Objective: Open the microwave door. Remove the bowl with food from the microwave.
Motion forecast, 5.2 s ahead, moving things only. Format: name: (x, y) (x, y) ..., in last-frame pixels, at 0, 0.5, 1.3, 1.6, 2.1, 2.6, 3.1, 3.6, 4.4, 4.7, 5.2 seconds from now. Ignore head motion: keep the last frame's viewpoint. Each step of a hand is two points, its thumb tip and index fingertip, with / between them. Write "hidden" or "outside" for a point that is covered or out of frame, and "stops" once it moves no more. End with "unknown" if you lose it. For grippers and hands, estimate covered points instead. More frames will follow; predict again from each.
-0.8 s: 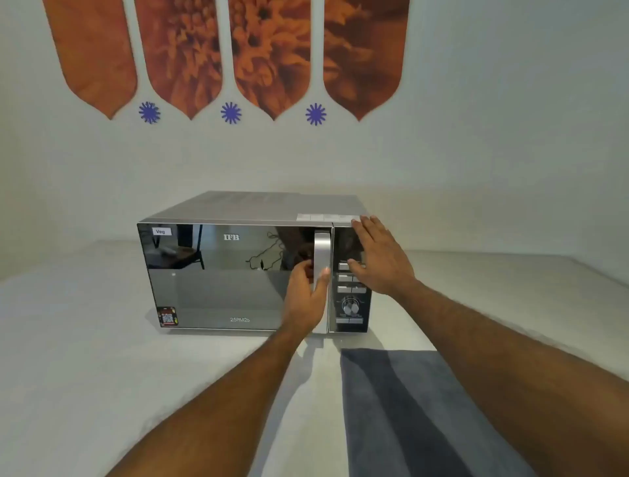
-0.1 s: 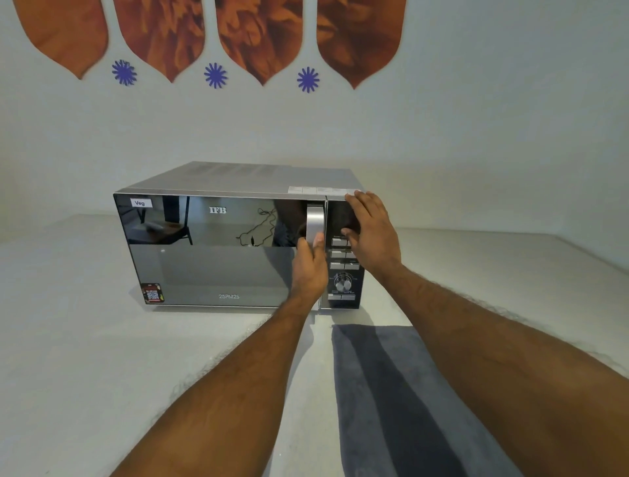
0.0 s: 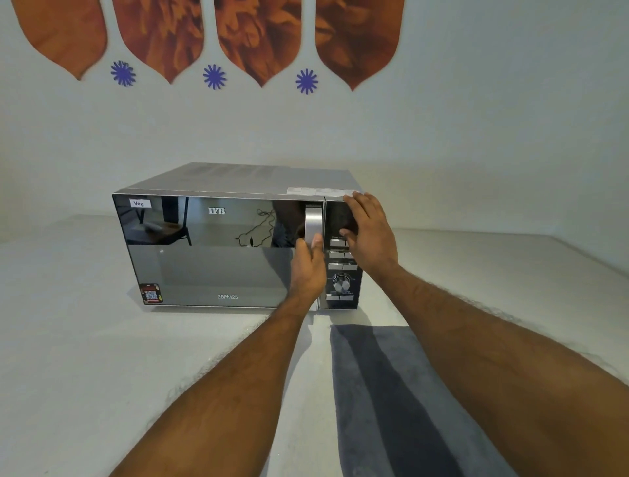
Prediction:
mirrored microwave door: (222, 252) (204, 271) (140, 320) (87, 335) (95, 320) stops
glass bowl of orange food: hidden hidden (244, 244) (244, 244) (244, 244) (244, 244) (244, 244) (244, 244) (246, 242) (245, 234) (249, 260)
left hand: (318, 234)/(319, 244) (290, 284)/(295, 287) (68, 390)/(95, 365) outside/(1, 405) outside (226, 419)/(222, 405) (253, 308)/(240, 300) (240, 267)/(226, 261) (236, 237)/(232, 239) (232, 231)/(230, 226) (229, 259)/(220, 250)
right hand: (343, 231)/(350, 196) (340, 233)/(348, 195) (338, 245)/(352, 199) (337, 245)/(352, 199) (334, 247)/(353, 200) (276, 308)/(291, 265) (266, 299)/(279, 265) (248, 270)/(263, 253) (250, 236)/(264, 229) (254, 232)/(265, 223) (270, 247)/(259, 248)

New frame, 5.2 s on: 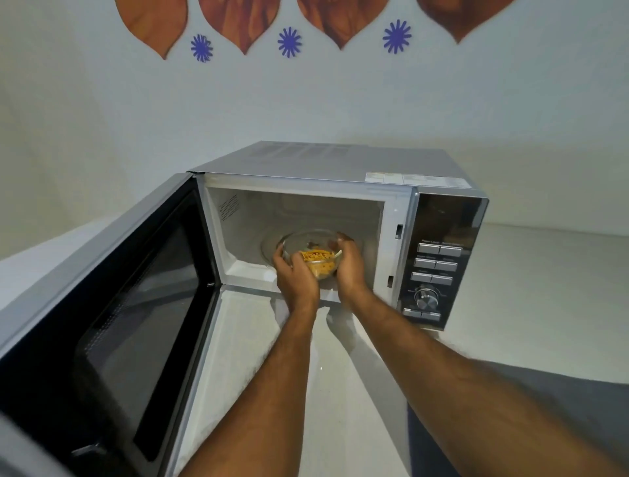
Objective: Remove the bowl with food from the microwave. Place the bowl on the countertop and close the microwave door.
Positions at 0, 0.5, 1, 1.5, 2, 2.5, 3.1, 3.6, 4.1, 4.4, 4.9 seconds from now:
mirrored microwave door: (138, 320) (138, 320) (138, 320) (138, 320) (138, 320) (138, 320) (138, 320) (181, 321) (249, 285) (272, 269) (287, 247)
glass bowl of orange food: (313, 257) (331, 319) (413, 379) (508, 417) (521, 422) stops
left hand: (291, 255)/(283, 243) (301, 308)/(301, 292) (384, 366)/(377, 342) (476, 392)/(484, 382) (462, 392)/(470, 381) (364, 462)/(361, 386) outside outside (295, 386)/(279, 308) (364, 313)/(362, 245) (401, 256)/(395, 212)
right hand: (338, 243)/(326, 243) (356, 309)/(351, 294) (448, 367)/(432, 355) (557, 407)/(529, 393) (596, 422)/(599, 396) (412, 412)/(417, 379) outside outside (249, 437)/(296, 362) (337, 339)/(347, 317) (376, 283)/(390, 269)

